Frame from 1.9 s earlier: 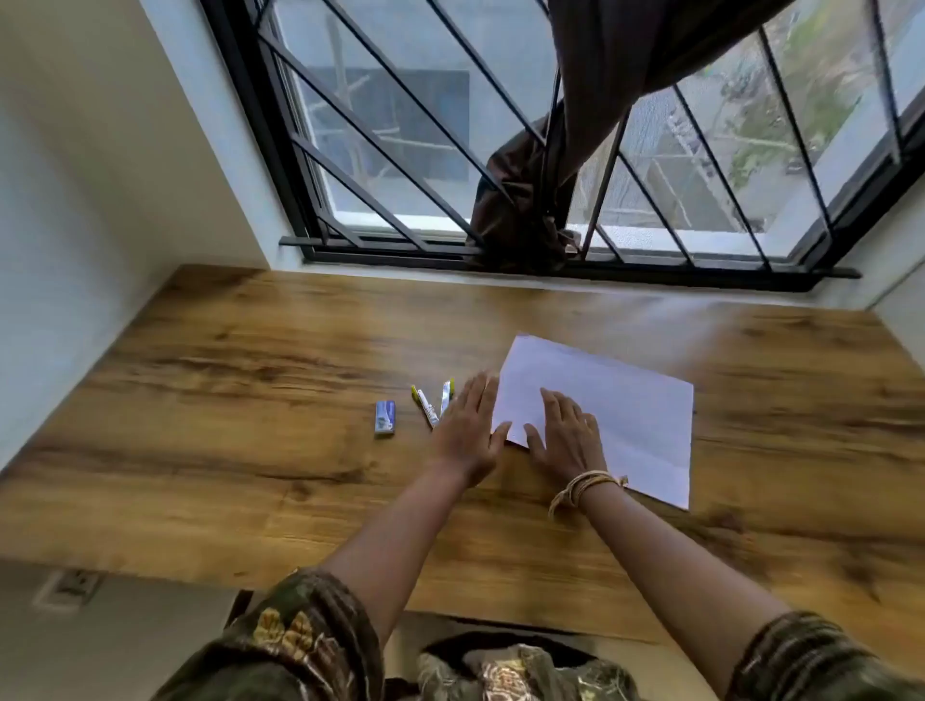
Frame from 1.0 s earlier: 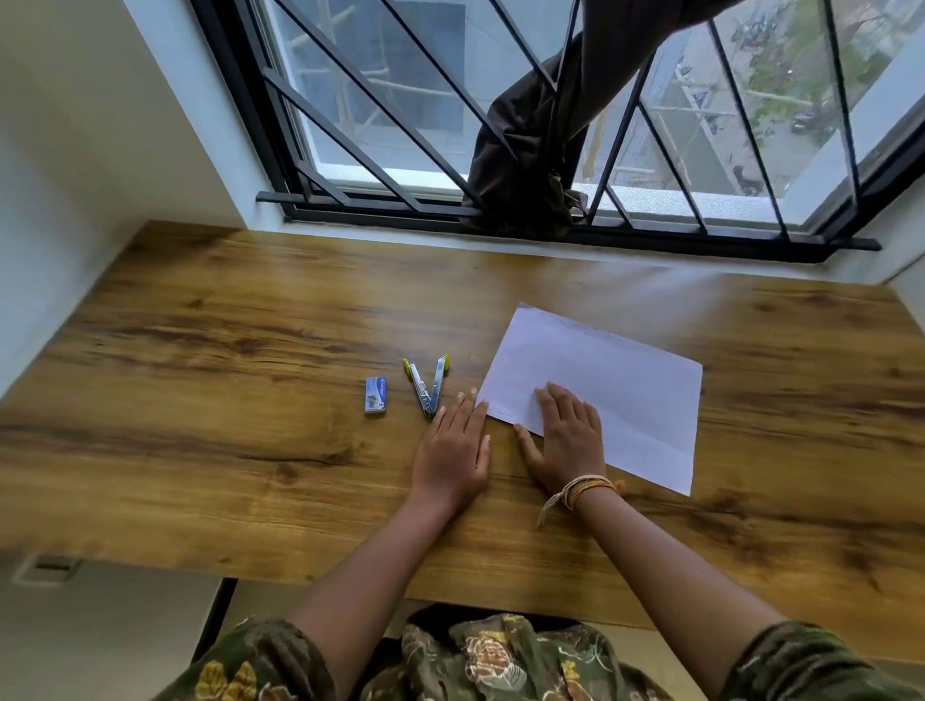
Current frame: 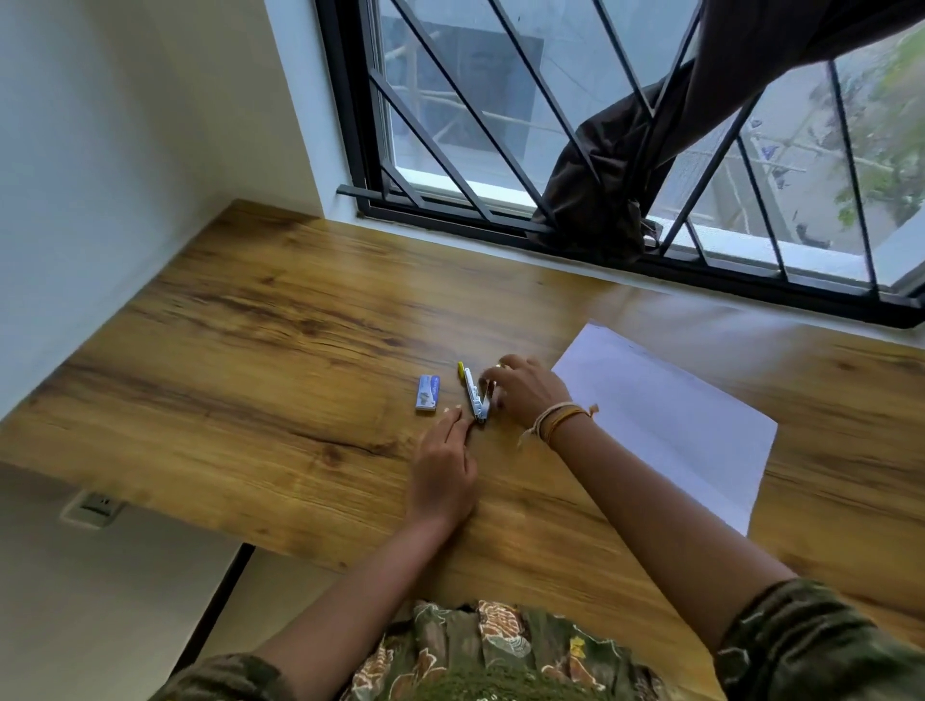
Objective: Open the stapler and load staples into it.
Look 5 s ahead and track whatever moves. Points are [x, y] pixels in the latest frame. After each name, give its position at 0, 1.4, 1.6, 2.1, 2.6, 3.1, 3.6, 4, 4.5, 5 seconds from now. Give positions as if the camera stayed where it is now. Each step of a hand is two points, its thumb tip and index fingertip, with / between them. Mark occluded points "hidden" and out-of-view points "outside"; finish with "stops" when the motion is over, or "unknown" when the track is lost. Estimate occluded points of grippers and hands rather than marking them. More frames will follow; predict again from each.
metal stapler with yellow tips: [477, 396] [489, 408] stops
white paper sheets: [666, 426] [666, 426] [666, 426] [666, 426] [666, 426] [666, 426] [610, 503] [603, 498] [595, 452] [595, 452]
left hand: [461, 446]/[465, 410] [484, 367]/[507, 369] [487, 366]/[507, 370] [487, 367]/[507, 368] [490, 367]/[508, 371] [492, 365]/[511, 368] [491, 365]/[508, 365] [489, 364]/[507, 364] [494, 366]/[512, 368] [493, 367]/[515, 371]
right hand: [502, 392]/[488, 382] [512, 369]/[497, 349] [509, 370]/[494, 353] [516, 378]/[499, 373] [514, 399]/[503, 369] [497, 404]/[495, 381] [500, 408]/[503, 403] [522, 379]/[507, 377] [548, 346]/[534, 349] [529, 364]/[514, 357]

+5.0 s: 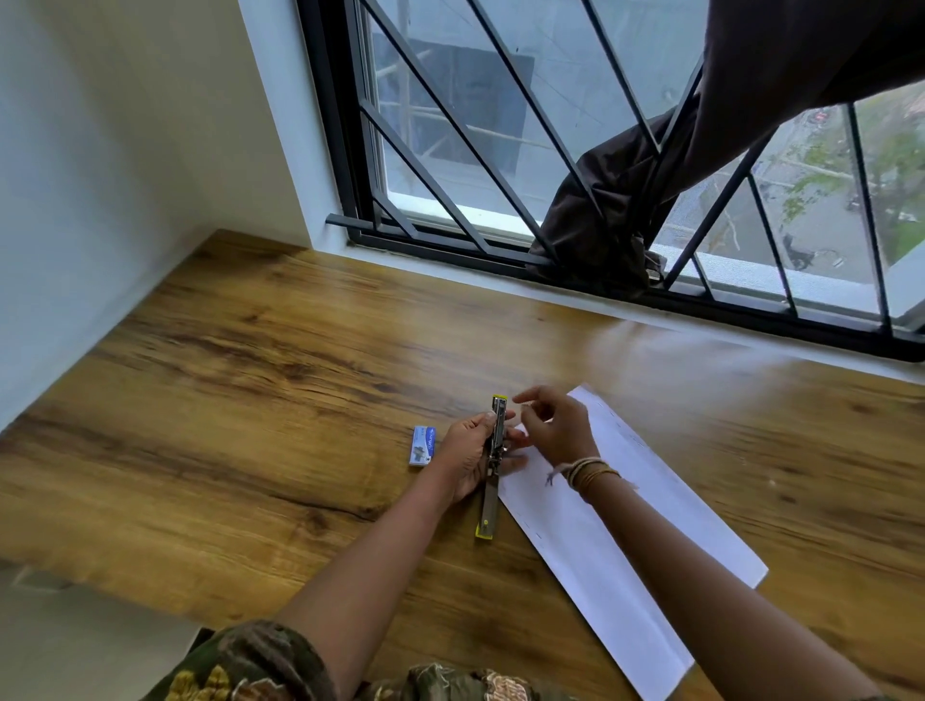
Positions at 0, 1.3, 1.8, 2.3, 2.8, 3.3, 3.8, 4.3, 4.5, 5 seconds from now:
metal stapler with yellow tips: [493, 465] [482, 477] [480, 479] [478, 479] [478, 474] [487, 468] [491, 473] [488, 488] [488, 494] [511, 506]
left hand: [493, 416]/[517, 420] [487, 416]/[512, 420] [491, 416]/[513, 422] [492, 418]/[516, 425] [494, 418]/[516, 423] [489, 415]/[514, 420] [491, 418]/[514, 423] [496, 424]/[516, 425] [498, 427]/[514, 422] [482, 428]/[481, 409]
right hand: [531, 413]/[516, 405] [534, 449]/[509, 426] [500, 422]/[503, 420] [494, 429]/[495, 422] [501, 426]/[505, 423] [535, 402]/[537, 402] [538, 422]/[531, 417] [508, 465]/[502, 445] [505, 462]/[499, 450] [527, 460]/[524, 454]

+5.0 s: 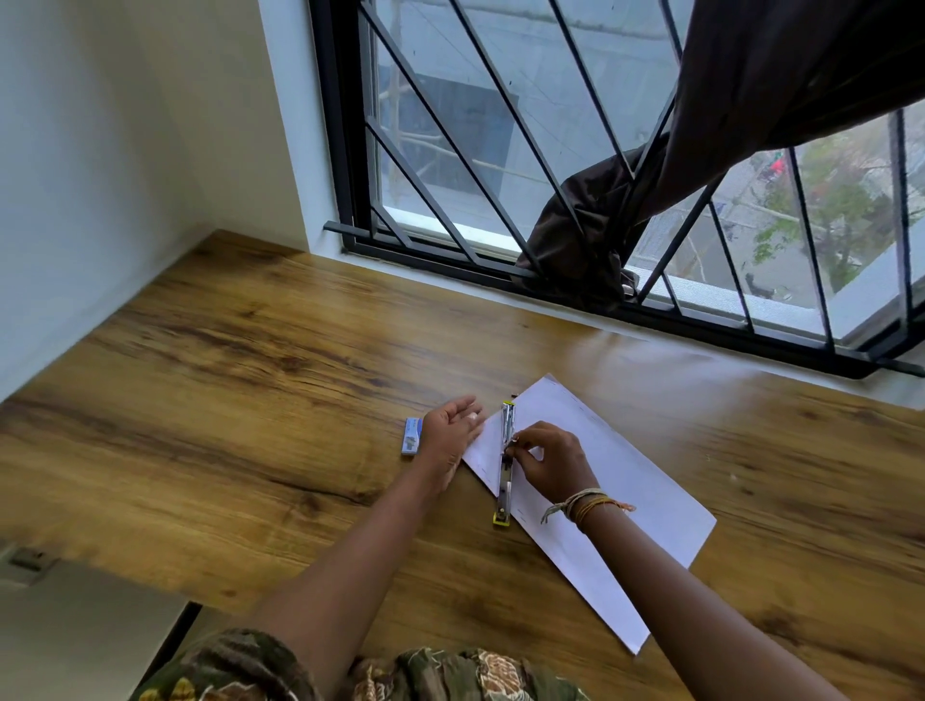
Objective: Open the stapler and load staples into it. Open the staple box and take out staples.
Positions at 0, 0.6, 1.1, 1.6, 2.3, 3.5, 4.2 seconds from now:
metal stapler with yellow tips: [506, 461] [480, 455] stops
left hand: [471, 420]/[470, 405] [371, 439]/[383, 428] [397, 421]/[436, 431] [405, 421]/[448, 432] [398, 418]/[433, 428] stops
right hand: [513, 450]/[509, 444] [426, 451]/[425, 412] [402, 452]/[408, 417] [435, 417]/[429, 417] [429, 478]/[428, 472] [430, 468]/[434, 462] [431, 461]/[437, 460]

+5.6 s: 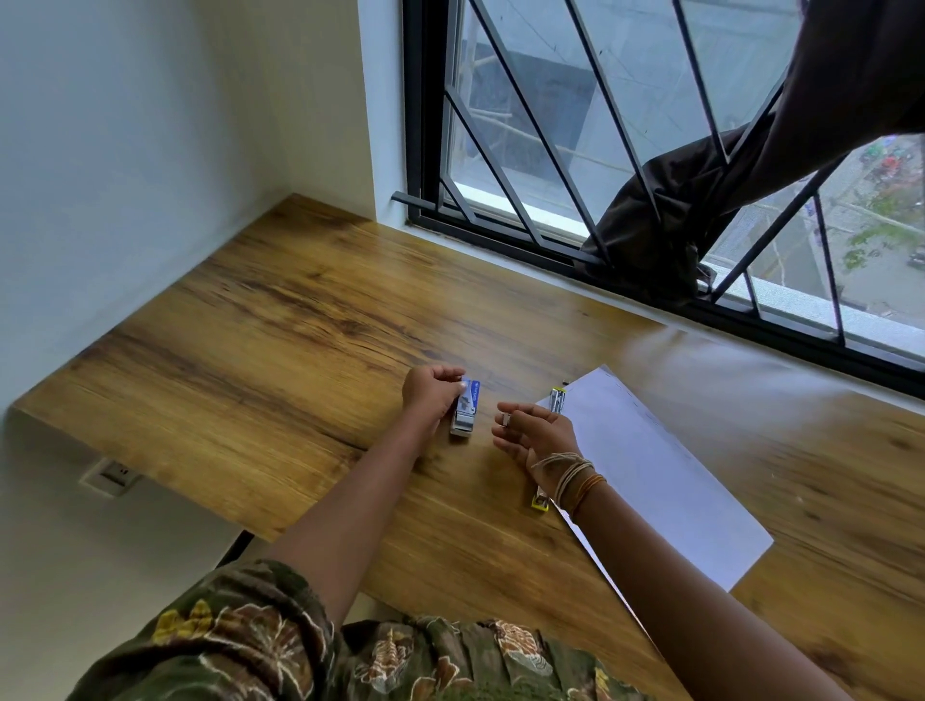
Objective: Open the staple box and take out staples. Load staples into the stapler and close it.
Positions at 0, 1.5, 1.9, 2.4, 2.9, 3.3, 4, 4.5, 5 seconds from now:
metal stapler with yellow tips: [549, 448] [553, 454] [531, 457] [531, 458] [536, 463] stops
strip of staples: [506, 419] [578, 426] [574, 420] [564, 418] [562, 417] [569, 417] [544, 431] stops
left hand: [463, 387]/[461, 375] [567, 420]/[548, 412] [553, 413]/[563, 420] [560, 411]/[562, 419] [563, 406]/[559, 419] [543, 393]/[565, 422] [532, 410]/[560, 427] stops
right hand: [509, 417]/[500, 409] [586, 439]/[580, 423] [574, 427]/[578, 417] [571, 429]/[571, 413] [563, 421]/[568, 409] [565, 420]/[570, 411] [548, 435]/[546, 434] [549, 449]/[543, 442] [551, 440]/[541, 440]

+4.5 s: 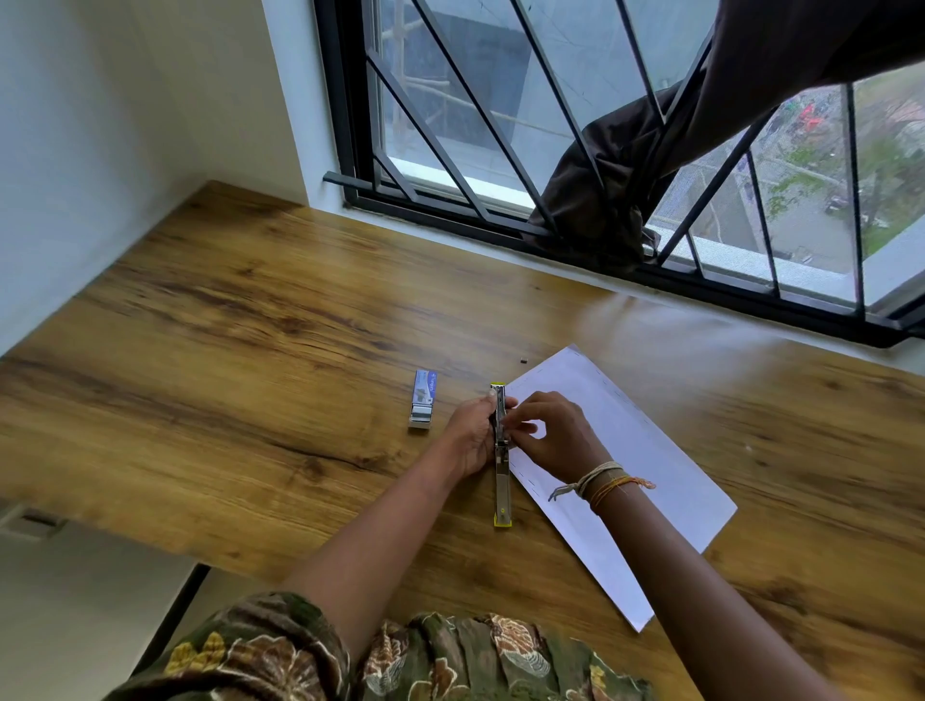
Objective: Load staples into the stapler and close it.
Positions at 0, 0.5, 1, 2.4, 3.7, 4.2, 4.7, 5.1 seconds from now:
left hand: [490, 393]/[518, 407] [495, 393]/[520, 406] [505, 392]/[527, 411] [516, 408]/[523, 413] [498, 391]/[517, 408] stops
right hand: [512, 432]/[506, 425] [513, 423]/[504, 424] [531, 396]/[531, 404] [523, 412]/[526, 409] [513, 428]/[510, 418] [508, 426]/[503, 421] [510, 424]/[507, 422] [526, 408]/[509, 413]

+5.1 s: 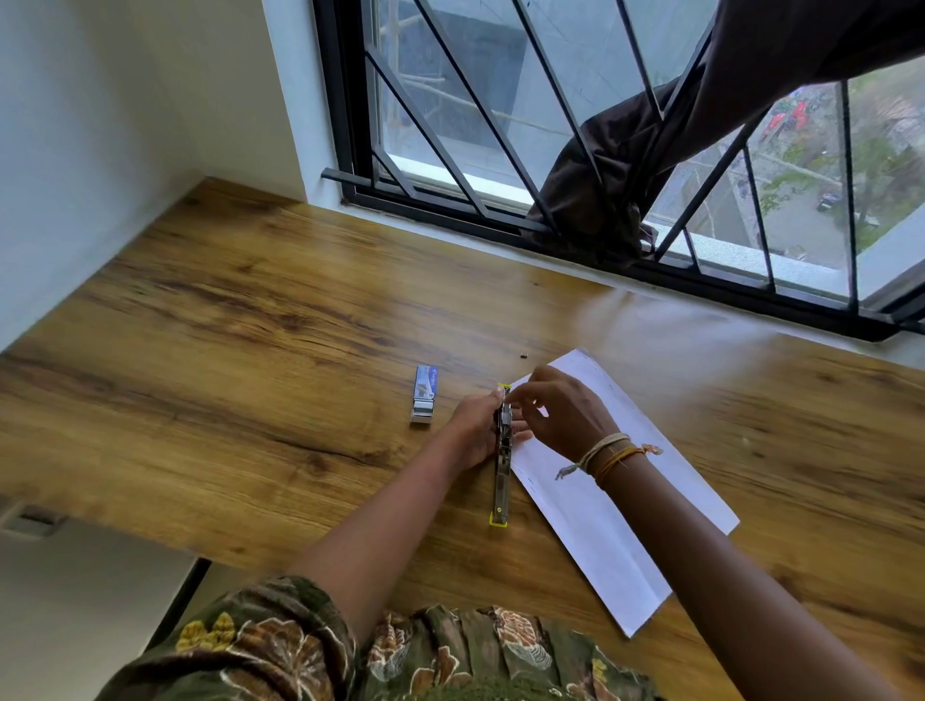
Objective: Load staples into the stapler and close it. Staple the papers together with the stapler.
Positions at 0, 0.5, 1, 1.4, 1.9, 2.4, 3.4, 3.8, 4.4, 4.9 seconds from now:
metal stapler with yellow tips: [502, 454] [499, 453] [499, 453] [498, 453] [498, 452] [507, 417] [608, 430] [662, 514] [664, 519] [572, 530]
white paper sheets: [614, 484] [614, 484] [614, 484] [614, 484] [614, 484] [614, 484] [614, 484] [614, 484] [599, 475] [532, 430]
left hand: [501, 390]/[525, 404] [503, 393]/[525, 408] [506, 393]/[526, 407] [506, 393]/[526, 409] [507, 398]/[527, 408] [511, 406]/[527, 410] [543, 442]/[547, 424] [542, 515]/[541, 518] [532, 479]/[519, 469] [515, 482]/[504, 479]
right hand: [527, 402]/[510, 407] [554, 405]/[513, 406] [562, 407]/[518, 394] [513, 438]/[514, 390] [522, 446]/[520, 404] [516, 420]/[524, 407] [618, 413]/[592, 432] [656, 504]/[648, 526] [660, 499]/[657, 523] [577, 501]/[545, 531]

